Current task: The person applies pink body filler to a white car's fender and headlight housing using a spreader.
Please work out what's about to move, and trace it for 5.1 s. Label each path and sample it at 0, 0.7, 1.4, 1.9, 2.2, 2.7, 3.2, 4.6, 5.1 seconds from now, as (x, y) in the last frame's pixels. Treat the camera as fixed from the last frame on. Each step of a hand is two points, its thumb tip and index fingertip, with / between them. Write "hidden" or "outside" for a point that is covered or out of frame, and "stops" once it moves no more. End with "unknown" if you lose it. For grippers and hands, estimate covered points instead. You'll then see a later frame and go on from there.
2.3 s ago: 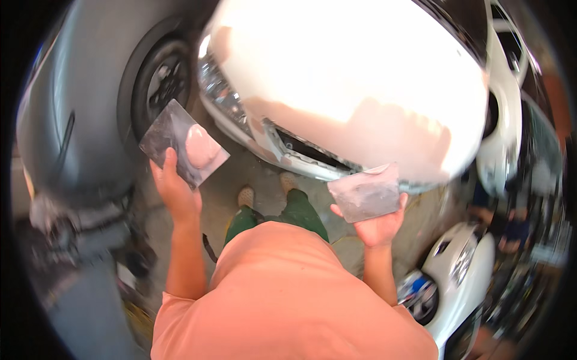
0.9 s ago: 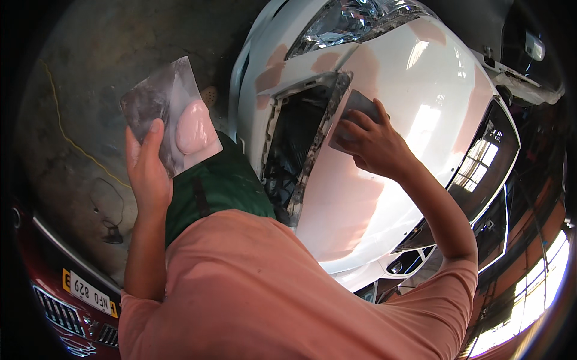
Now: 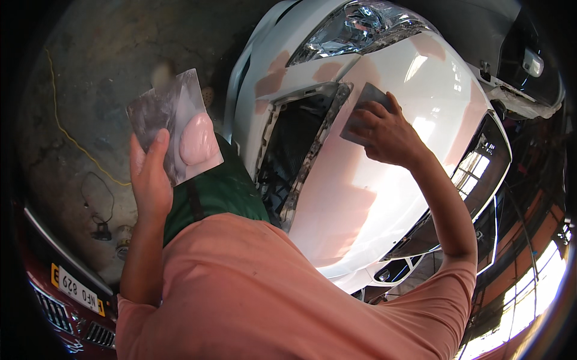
metal mixing plate with pink filler: (176, 127) (191, 131) (242, 132) (281, 130) (244, 120) (213, 143) (216, 145) hidden (229, 149)
gray metal filler spreader: (367, 114) (369, 114) (378, 158) (334, 180) (362, 154) (365, 130) (343, 140) (373, 123) (386, 117)
left hand: (158, 132)/(157, 110) (169, 132)/(176, 113) (228, 122)/(234, 106) (274, 131)/(277, 109) (229, 122)/(232, 103) (197, 145)/(203, 123) (198, 145)/(207, 124) unknown
right hand: (370, 146)/(353, 132) (373, 143)/(359, 128) (361, 188)/(367, 163) (316, 220)/(309, 187) (354, 182)/(342, 166) (367, 160)/(349, 148) (344, 168)/(329, 160) (377, 150)/(363, 134) (388, 147)/(373, 128)

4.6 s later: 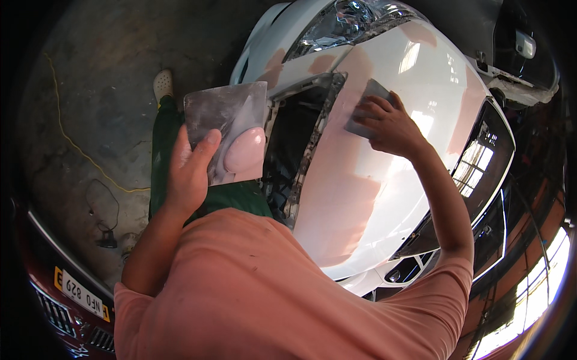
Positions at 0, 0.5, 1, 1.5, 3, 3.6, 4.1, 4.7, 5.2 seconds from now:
metal mixing plate with pink filler: hidden (227, 132) (221, 133) (205, 155) (149, 216) (160, 212) (202, 203) (197, 189) (172, 175)
gray metal filler spreader: (370, 110) (381, 102) (395, 129) (402, 217) (363, 120) (341, 149) (316, 220) (375, 129) (357, 160)
right hand: (376, 136)/(360, 122) (386, 132)/(370, 114) (384, 157)/(385, 125) (398, 230)/(409, 205) (357, 128)/(343, 108) (333, 159)/(321, 141) (314, 229)/(312, 214) (372, 137)/(362, 118) (351, 171)/(342, 153)

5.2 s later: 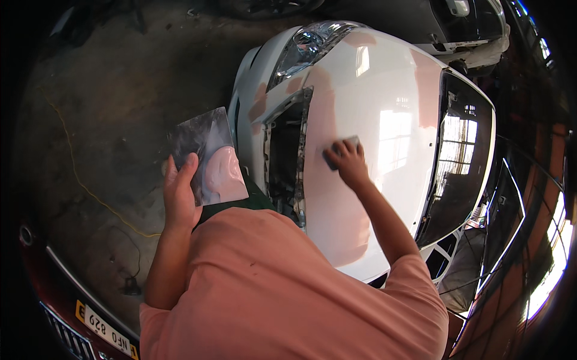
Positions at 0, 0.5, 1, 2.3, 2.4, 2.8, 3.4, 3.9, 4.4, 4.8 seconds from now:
metal mixing plate with pink filler: (207, 157) (257, 156) (188, 152) (151, 181) (151, 181) (150, 185) (146, 192) (150, 188) (150, 189) (161, 170)
gray metal filler spreader: (342, 152) (314, 192) (334, 123) (325, 129) (326, 131) (327, 158) (334, 111) (334, 133) (332, 138) (307, 178)
left hand: (191, 155)/(193, 142) (240, 146)/(244, 134) (167, 151)/(171, 133) (133, 186)/(136, 167) (133, 186)/(136, 167) (133, 189)/(135, 170) (129, 196)/(132, 177) (132, 191)/(135, 172) (132, 193)/(135, 175) (139, 172)/(145, 154)
right hand: (340, 163)/(328, 150) (299, 205)/(310, 182) (334, 126)/(334, 110) (324, 117)/(326, 113) (324, 119)/(325, 115) (322, 145)/(324, 141) (326, 98)/(333, 94) (329, 119)/(332, 114) (327, 130)/(328, 123) (310, 172)/(317, 158)

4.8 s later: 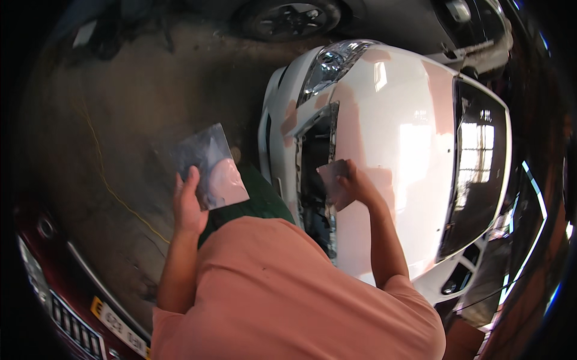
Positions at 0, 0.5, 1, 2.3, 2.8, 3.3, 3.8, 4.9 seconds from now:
metal mixing plate with pink filler: (209, 168) (297, 88) (303, 35) (309, 251) (287, 341) outside (351, 351) (404, 300)
gray metal filler spreader: (336, 184) (355, 129) (360, 91) (259, 285) (256, 355) outside outside (406, 314)
left hand: (190, 167)/(194, 154) (288, 72)/(287, 67) (302, 21)/(308, 25) (333, 234)/(326, 241) (296, 343)/(292, 336) outside (355, 350)/(352, 349) (406, 300)/(405, 295)
right hand: (339, 178)/(344, 165) (343, 140)/(361, 119) (346, 111)/(352, 84) (249, 284)/(264, 288) (253, 358)/(256, 355) outside outside (409, 319)/(410, 311)

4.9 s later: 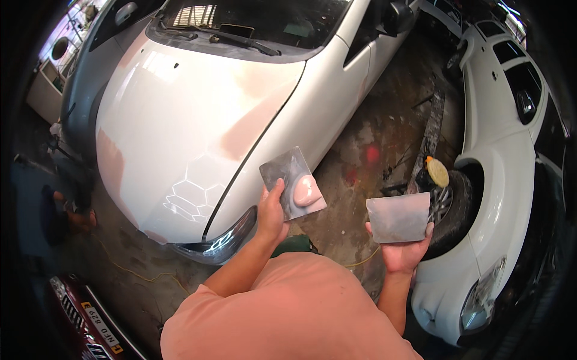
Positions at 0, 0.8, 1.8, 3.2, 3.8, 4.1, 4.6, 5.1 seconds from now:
metal mixing plate with pink filler: (292, 184) (214, 71) (247, 194) (287, 195) (287, 185) (283, 186) (284, 184) (285, 178)
gray metal filler spreader: (398, 218) (319, 80) (252, 84) (266, 88) (271, 79) (246, 98) (238, 120) (229, 118)
left hand: (279, 180)/(281, 171) (211, 79)/(182, 86) (253, 207)/(238, 213) (302, 202)/(291, 210) (299, 197)/(288, 203) (295, 198)/(284, 203) (294, 196)/(282, 199) (293, 191)/(283, 194)
right hand: (435, 226)/(413, 200) (340, 92)/(316, 76) (269, 71)/(267, 87) (274, 73)/(276, 79) (281, 64)/(283, 73) (260, 80)/(261, 94) (248, 102)/(252, 118) (234, 99)/(241, 119)

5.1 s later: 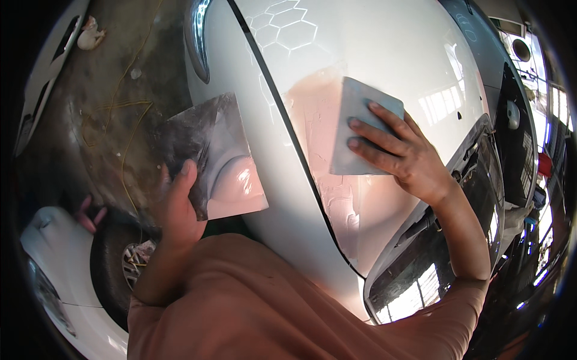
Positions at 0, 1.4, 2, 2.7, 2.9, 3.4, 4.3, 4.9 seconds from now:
metal mixing plate with pink filler: (213, 157) (250, 60) (213, 86) (203, 90) (202, 92) (236, 108) (342, 143) (296, 111)
gray metal filler spreader: (366, 128) (388, 161) (351, 119) (341, 91) (345, 110) (388, 154) (434, 221) (403, 203)
left hand: (181, 163)/(190, 139) (224, 64)/(219, 29) (177, 89)/(191, 61) (175, 93)/(187, 72) (173, 98)/(188, 72) (208, 105)/(221, 81) (326, 156)/(304, 84) (264, 122)/(227, 44)
right hand: (387, 156)/(352, 145) (393, 195)/(364, 183) (363, 158)/(333, 148) (353, 126)/(322, 115) (354, 148)/(325, 134) (395, 186)/(368, 168) (416, 241)/(413, 227) (409, 226)/(393, 208)

